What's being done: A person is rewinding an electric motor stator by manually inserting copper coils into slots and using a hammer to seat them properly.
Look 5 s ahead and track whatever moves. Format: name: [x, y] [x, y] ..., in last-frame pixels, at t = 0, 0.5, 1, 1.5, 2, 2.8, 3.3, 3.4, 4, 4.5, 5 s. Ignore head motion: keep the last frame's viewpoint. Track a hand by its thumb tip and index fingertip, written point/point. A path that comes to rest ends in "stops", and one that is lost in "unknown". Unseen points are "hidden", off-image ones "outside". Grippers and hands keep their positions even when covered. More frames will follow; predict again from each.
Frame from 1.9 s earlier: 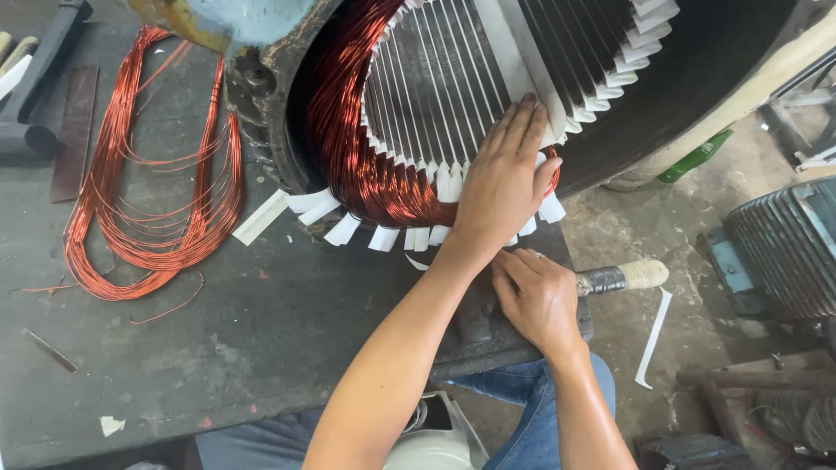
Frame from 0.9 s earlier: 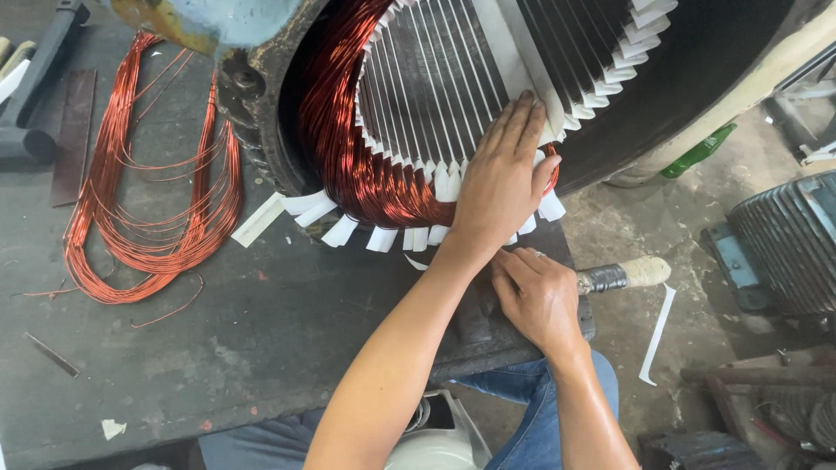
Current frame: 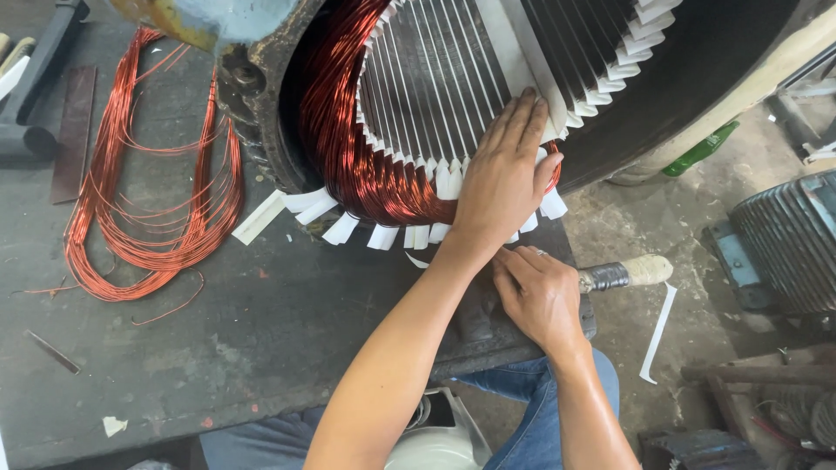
left hand: [563, 153]/[545, 100] [563, 154]/[545, 101] [562, 155]/[544, 101] [564, 151]/[544, 100] [564, 151]/[543, 100] [563, 151]/[543, 100] [563, 150]/[544, 99] [563, 151]/[543, 100] [563, 152]/[543, 100] [563, 151]/[543, 100] [483, 64]/[481, 89]
right hand: [495, 258]/[496, 263] [495, 258]/[496, 263] [494, 259]/[495, 263] [502, 258]/[498, 259] [502, 258]/[498, 259] [502, 258]/[497, 258] [502, 257]/[499, 260] [501, 257]/[498, 259] [501, 255]/[498, 259] [501, 256]/[497, 258] [502, 253]/[490, 244]

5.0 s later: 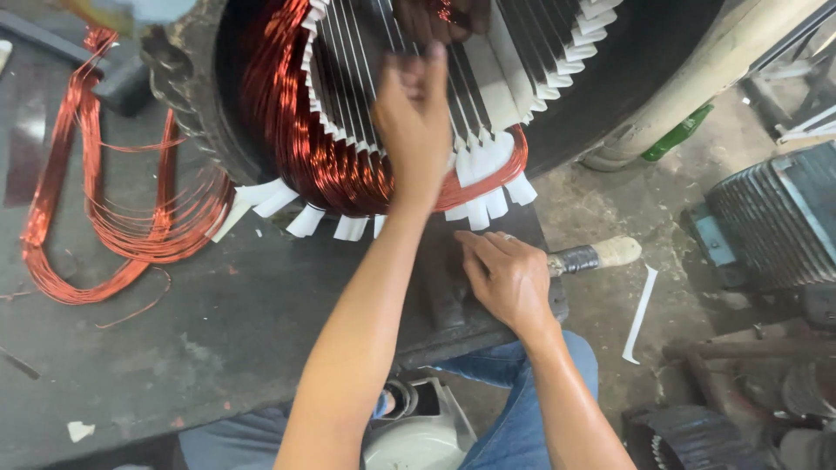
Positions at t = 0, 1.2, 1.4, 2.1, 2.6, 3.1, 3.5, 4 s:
copper wire coil: [445, 13] [429, 68] [446, 74] [448, 136] [441, 150] [458, 146] [489, 120] [509, 124]
pair of white paper guide strips: [499, 72] [499, 72] [499, 72] [499, 72] [499, 72] [473, 17] [451, 70] outside
left hand: [436, 53]/[439, 78] [464, 137]/[424, 93] [494, 124]/[445, 90] [503, 85]/[464, 82] [492, 92]/[462, 82] [522, 41]/[500, 78] [473, 139]/[465, 147] [387, 88]/[394, 61]
right hand: [470, 244]/[458, 235] [541, 194]/[552, 148] [517, 170]/[526, 172] [531, 140]/[536, 132] [535, 151]/[540, 146] [542, 161]/[529, 143] [540, 157]/[528, 150] [558, 158]/[538, 145]

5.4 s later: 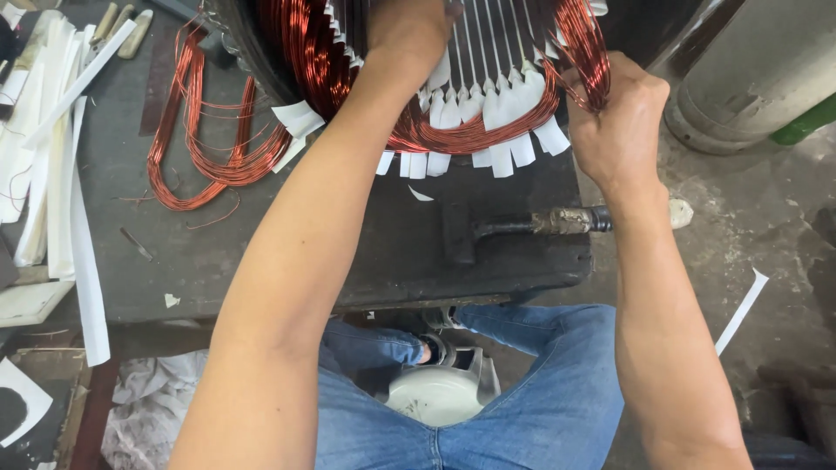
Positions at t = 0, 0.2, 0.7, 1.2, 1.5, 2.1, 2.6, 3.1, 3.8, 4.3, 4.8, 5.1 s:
copper wire coil: [585, 55] [588, 48] [574, 47] [587, 48] [584, 49] [588, 56] [586, 57] [558, 54] [509, 140] [504, 143] stops
pair of white paper guide strips: [439, 72] [440, 73] [444, 81] [436, 50] [438, 63] [443, 81] [446, 87] outside [394, 5] stops
left hand: [421, 33]/[442, 34] [426, 18]/[440, 25] [428, 17]/[439, 30] [413, 14]/[428, 11] [407, 19]/[423, 26] [408, 39]/[423, 46] [470, 16]/[438, 8] [444, 37]/outside [500, 86]/[484, 93] [503, 93]/[471, 104] stops
right hand: [587, 84]/[568, 85] [588, 81]/[570, 83] [581, 81]/[568, 85] [581, 74]/[568, 73] [582, 80]/[560, 68] [588, 85]/[564, 71] [594, 88]/[568, 86] [567, 81]/[569, 80] [541, 81]/[546, 82] [537, 84]/[539, 90] stops

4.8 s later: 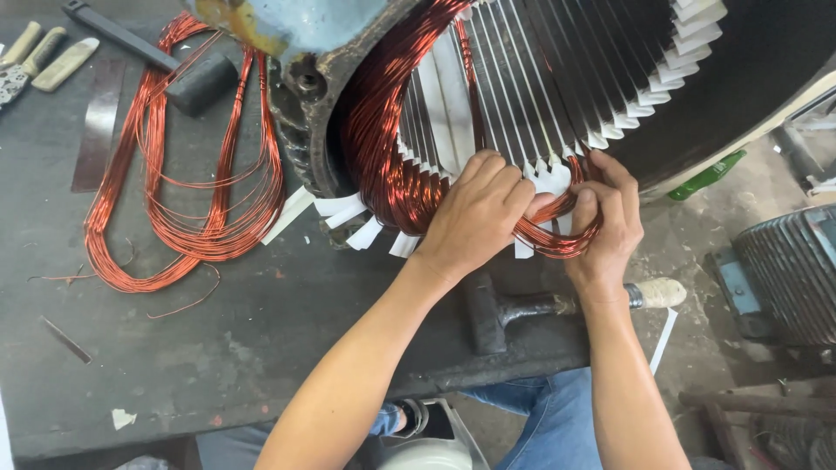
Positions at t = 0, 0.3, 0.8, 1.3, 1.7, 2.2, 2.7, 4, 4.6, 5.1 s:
left hand: [553, 197]/[521, 198] [553, 197]/[520, 201] [550, 197]/[518, 201] [548, 196]/[521, 200] [547, 198]/[522, 202] [548, 198]/[520, 203] [547, 191]/[518, 199] [547, 193]/[521, 198] [535, 199]/[519, 207] [568, 263]/[515, 219]
right hand: [589, 191]/[578, 193] [588, 192]/[579, 193] [589, 190]/[578, 193] [589, 190]/[578, 194] [591, 192]/[579, 196] [590, 192]/[580, 195] [584, 186]/[576, 191] [579, 186]/[576, 199] [580, 186]/[574, 198] [564, 232]/[563, 198]

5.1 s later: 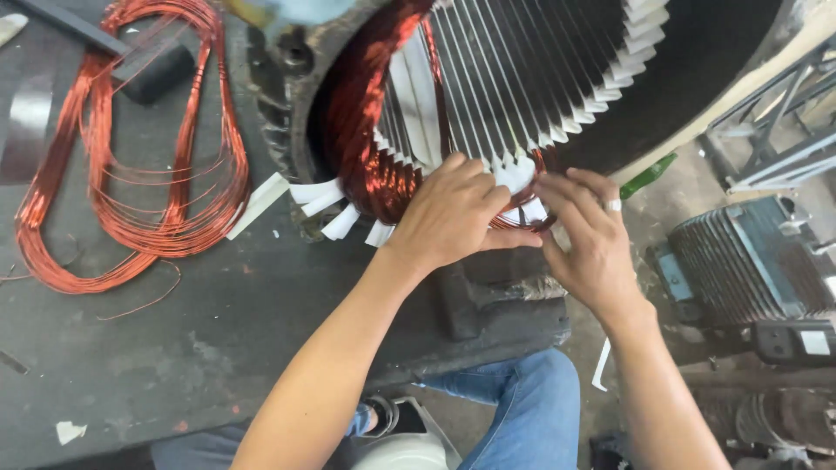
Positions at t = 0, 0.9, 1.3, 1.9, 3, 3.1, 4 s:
copper wire coil: [520, 219] [505, 220] [519, 216] [526, 210] [491, 218] [494, 217] [429, 160]
left hand: [539, 248]/[489, 209] [499, 233]/[469, 217] [532, 227]/[491, 215] [540, 225]/[503, 210] [439, 216]/[473, 220] [432, 194]/[478, 188] [438, 187]/[486, 168]
right hand: [533, 221]/[533, 189] [506, 225]/[523, 222] [531, 232]/[542, 221] [537, 225]/[542, 214] [532, 233]/[534, 218] [532, 234]/[533, 217] [424, 179]/[445, 181]

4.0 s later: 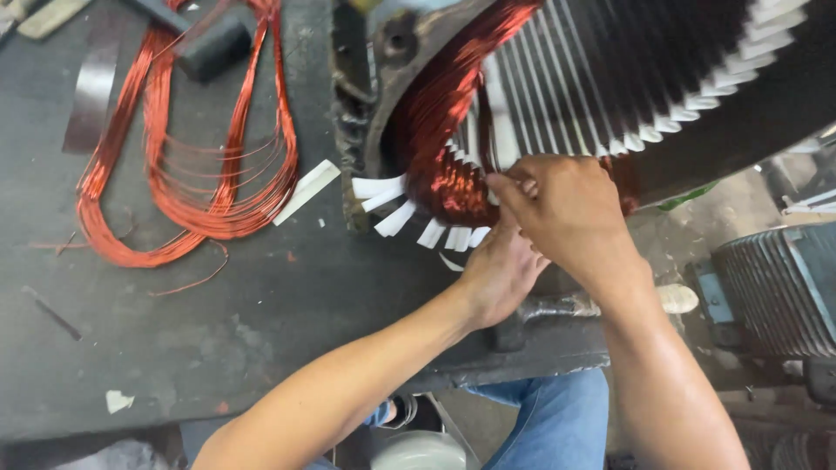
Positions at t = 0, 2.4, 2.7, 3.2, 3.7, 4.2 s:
copper wire coil: [494, 163] [544, 225] [517, 202] [507, 193] [547, 156] [535, 169]
left hand: [501, 193]/[554, 176] [516, 209]/[558, 229] [523, 214]/[565, 221] [537, 217]/[554, 205] [542, 228]/[560, 210] [509, 184]/[545, 171]
right hand: [487, 183]/[507, 186] outside [550, 248]/[552, 225] [492, 209]/[513, 199] [543, 186]/[544, 188] [541, 194]/[544, 209]

